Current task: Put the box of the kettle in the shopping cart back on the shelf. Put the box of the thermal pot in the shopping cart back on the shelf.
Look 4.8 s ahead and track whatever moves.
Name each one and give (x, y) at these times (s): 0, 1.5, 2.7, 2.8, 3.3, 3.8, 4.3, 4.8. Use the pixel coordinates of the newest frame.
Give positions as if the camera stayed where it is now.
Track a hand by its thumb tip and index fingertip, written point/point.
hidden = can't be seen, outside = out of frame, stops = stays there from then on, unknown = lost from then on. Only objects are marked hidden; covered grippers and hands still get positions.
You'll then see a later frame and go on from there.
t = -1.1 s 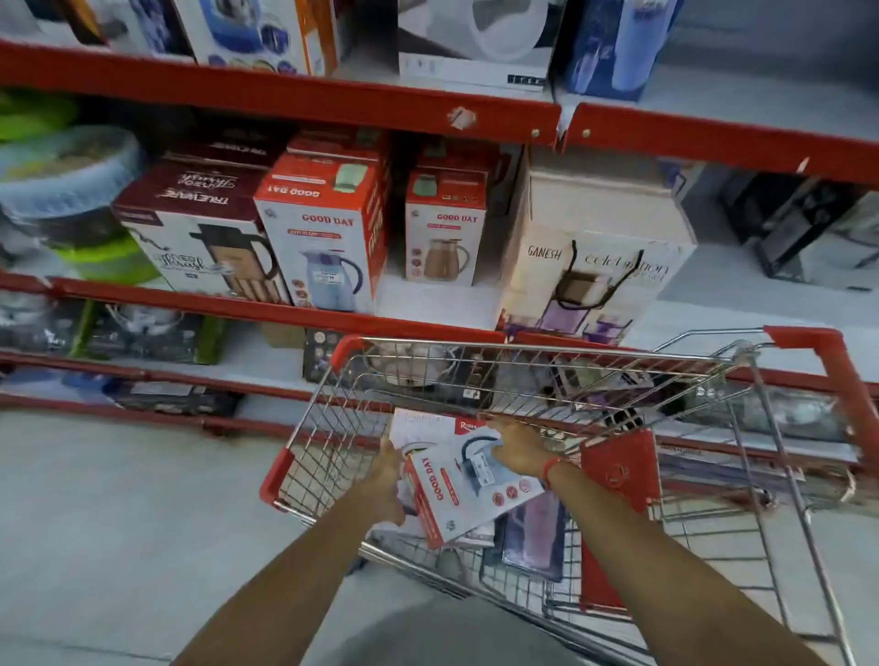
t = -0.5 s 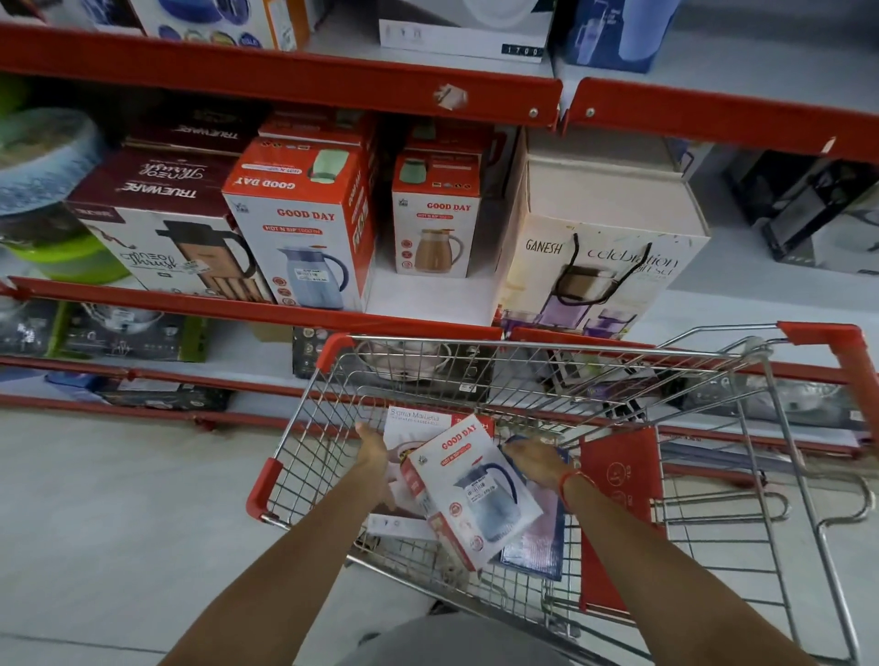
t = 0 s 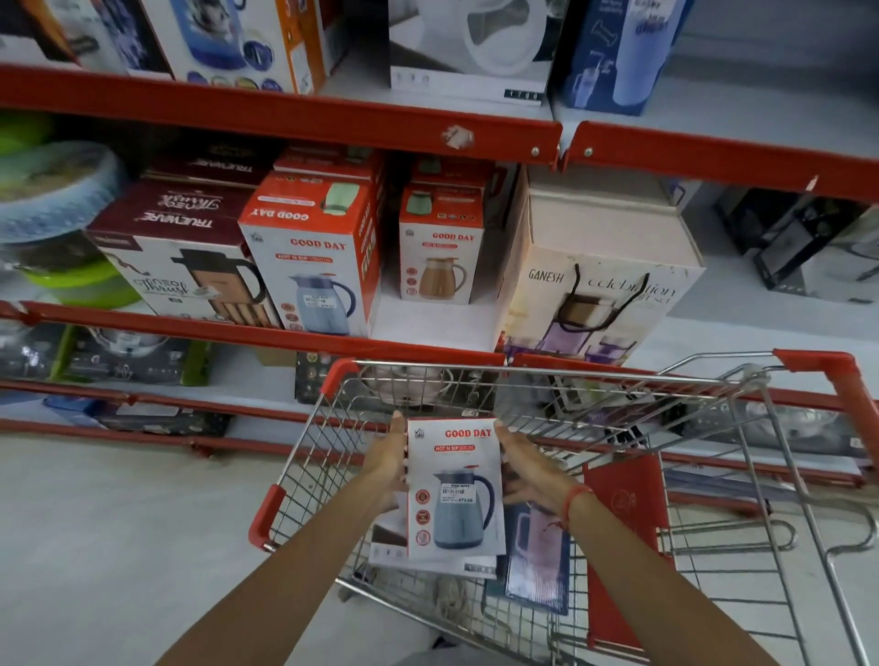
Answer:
red and white Good Day kettle box: (455, 488) (438, 289) (435, 283) stops
white Rishabh thermal pot box: (393, 536) (393, 536) (439, 485) (440, 484) (437, 453) (455, 262) outside outside
left hand: (398, 412)/(424, 440) (395, 273)/(392, 279) (388, 442)/(390, 477) (386, 439)/(391, 476) (352, 411)/(371, 433) (333, 243)/(324, 222) outside outside
right hand: (492, 419)/(483, 439) (475, 275)/(478, 292) (487, 467)/(486, 476) (493, 467)/(494, 474) (516, 429)/(522, 420) (575, 250)/(581, 226) outside outside

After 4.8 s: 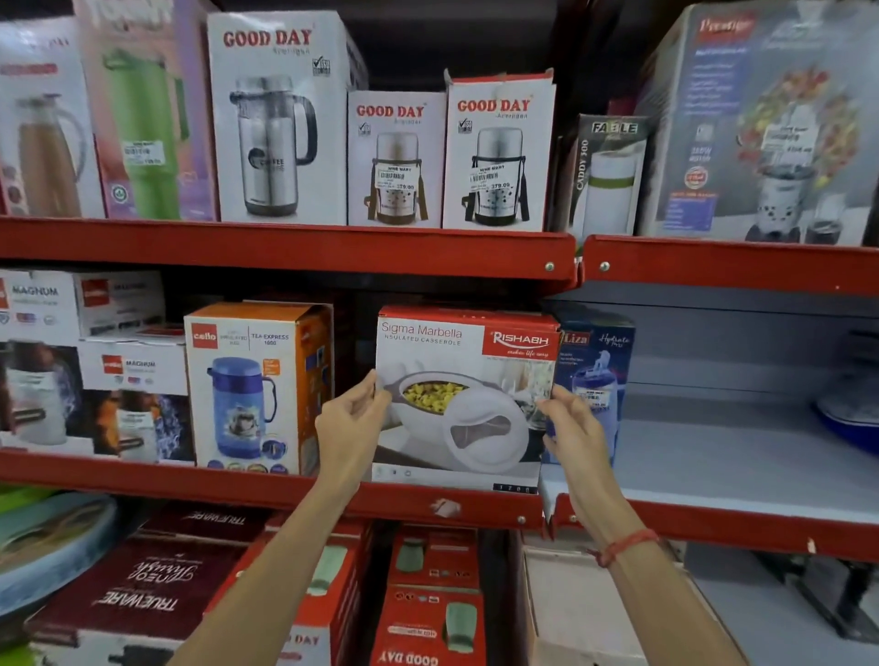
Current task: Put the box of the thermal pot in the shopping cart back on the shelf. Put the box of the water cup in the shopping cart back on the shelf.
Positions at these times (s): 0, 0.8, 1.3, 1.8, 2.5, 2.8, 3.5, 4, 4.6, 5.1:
blue Liza box with pink cup: outside outside outside outside outside outside (655, 454) (620, 404) (611, 415) (610, 411)
left hand: (386, 388)/(373, 370) (383, 499)/(408, 495) outside outside outside outside (599, 454)/(607, 510) (569, 395)/(567, 392) (570, 419)/(562, 405) (442, 446)/(414, 389)
right hand: (540, 401)/(542, 385) (571, 534)/(556, 518) outside outside outside outside (729, 468)/(718, 435) (667, 410)/(660, 395) (649, 413)/(659, 384) (505, 449)/(519, 387)

